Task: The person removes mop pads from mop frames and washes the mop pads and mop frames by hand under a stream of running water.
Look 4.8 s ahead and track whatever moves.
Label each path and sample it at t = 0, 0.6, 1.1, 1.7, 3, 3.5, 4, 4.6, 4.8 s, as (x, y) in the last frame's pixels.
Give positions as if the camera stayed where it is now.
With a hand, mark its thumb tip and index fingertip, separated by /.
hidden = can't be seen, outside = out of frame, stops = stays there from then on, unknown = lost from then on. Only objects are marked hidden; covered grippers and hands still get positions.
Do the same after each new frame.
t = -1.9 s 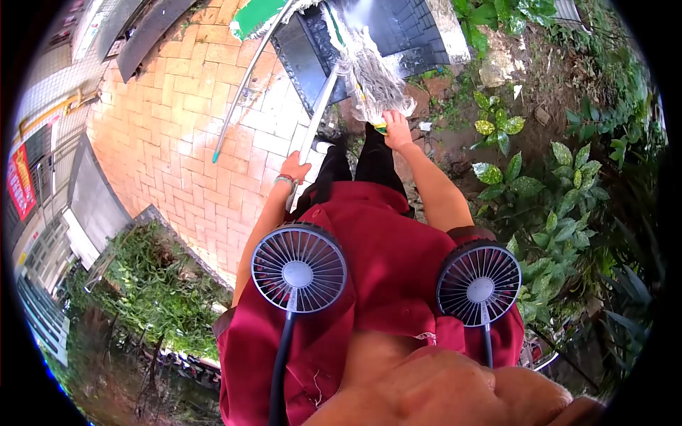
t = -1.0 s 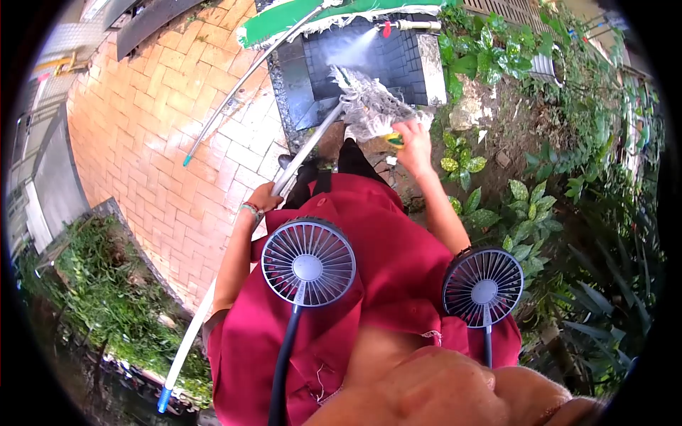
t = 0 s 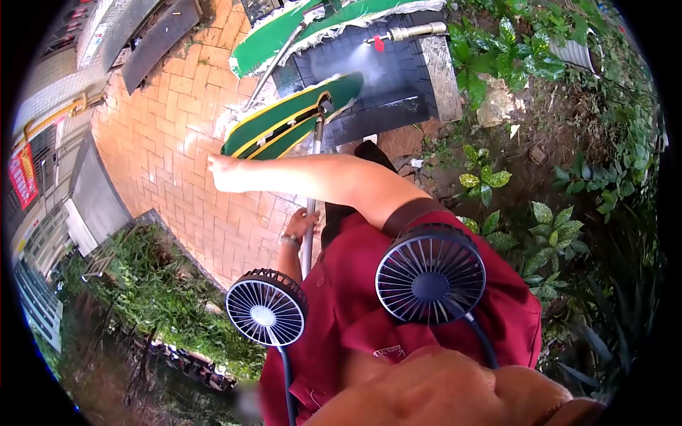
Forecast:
flat mop with yellow-trimmed green pad and blue-tipped pole: (320, 109) (303, 120) (309, 141) (296, 147) (341, 102) (322, 127) (309, 144) (328, 130) (335, 133)
left hand: (318, 214)/(314, 213) (308, 221)/(304, 221) (301, 253)/(296, 249) (261, 246)/(260, 240) (309, 226)/(307, 224) (311, 208)/(309, 210) (307, 227)/(306, 227) (313, 221)/(314, 218) (318, 213)/(319, 209)
right hand: (240, 183)/(233, 181) (368, 155)/(368, 160) (339, 109)/(327, 119) (363, 120)/(345, 110) (391, 77)/(394, 55) (393, 113)/(400, 60) (331, 124)/(325, 101) (359, 149)/(331, 138) (362, 138)/(344, 129)

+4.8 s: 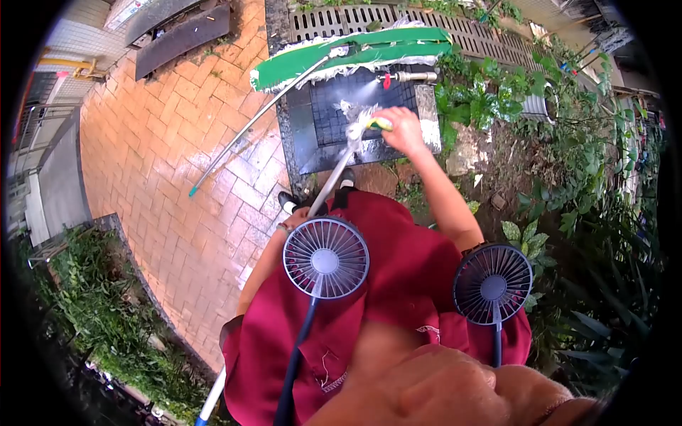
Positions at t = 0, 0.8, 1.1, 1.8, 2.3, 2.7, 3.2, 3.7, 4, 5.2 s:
flat mop with yellow-trimmed green pad and blue-tipped pole: (357, 132) (370, 105) (356, 141) (358, 141) (364, 117) (351, 101) (340, 156) (335, 169) (337, 145) (362, 108)
left hand: (316, 217)/(316, 215) (306, 221)/(308, 219) (295, 234)/(296, 233) (316, 232)/(316, 233) (324, 223)/(324, 222) (316, 222)/(316, 221) (306, 240)/(304, 235) (293, 263)/(293, 259) (307, 240)/(306, 236) (315, 207)/(311, 206)
right hand: (388, 127)/(378, 117) (408, 94)/(400, 77) (395, 153)/(385, 136) (389, 149)/(375, 145) (390, 93)/(376, 90) (382, 88)/(367, 80) (359, 174)/(348, 167) (366, 175)/(352, 170) (366, 149)/(349, 146) (394, 116)/(381, 109)

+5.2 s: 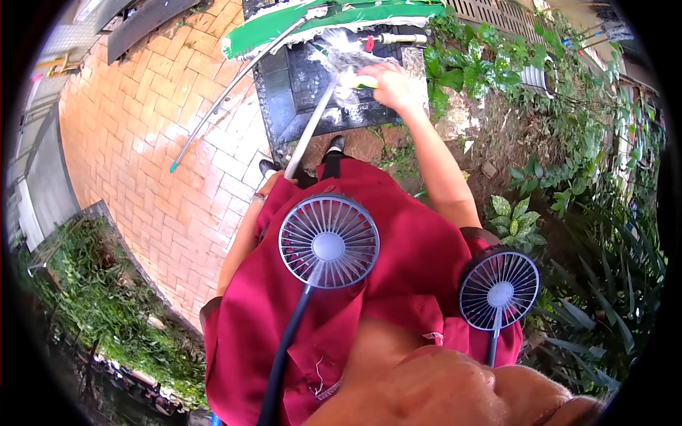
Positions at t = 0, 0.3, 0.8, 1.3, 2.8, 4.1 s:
flat mop with yellow-trimmed green pad and blue-tipped pole: (341, 75) (321, 78) (339, 99) (357, 115) (337, 98) (324, 105)
left hand: (294, 181)/(290, 180) (291, 188)/(287, 186) (300, 191)/(293, 188) (298, 195)/(294, 188) (287, 204)/(288, 197) (285, 199)/(287, 197)
right hand: (377, 85)/(362, 76) (341, 77)/(331, 69) (365, 125)/(354, 112) (385, 167)/(376, 155) (323, 142)/(321, 139) (293, 145)/(286, 135)

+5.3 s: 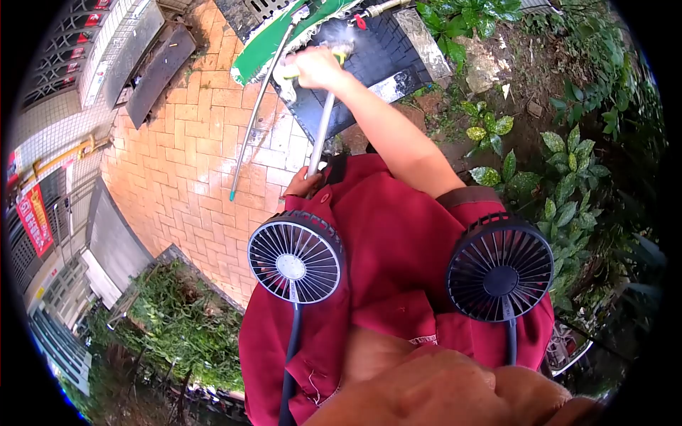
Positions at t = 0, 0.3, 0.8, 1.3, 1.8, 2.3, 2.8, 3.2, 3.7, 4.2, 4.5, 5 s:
flat mop with yellow-trimmed green pad and blue-tipped pole: (337, 58) (336, 82) (337, 82) (335, 72) (334, 94) (330, 102) (314, 102) (312, 88) (325, 59) (319, 67) (321, 106) (325, 119)
left hand: (320, 174)/(318, 171) (315, 177)/(314, 174) (308, 173)/(307, 171) (317, 158)/(316, 161) (314, 176)/(308, 175) unknown
right hand: (301, 75)/(288, 68) (317, 119)/(308, 112) (319, 121)/(309, 114) (316, 108)/(301, 102) (316, 140)/(306, 135) (306, 148)/(301, 147) (283, 161)/(280, 160) (278, 133)/(272, 136) (306, 40)/(299, 46) (283, 102)/(282, 100) (301, 163)/(298, 160) (315, 170)/(311, 168)

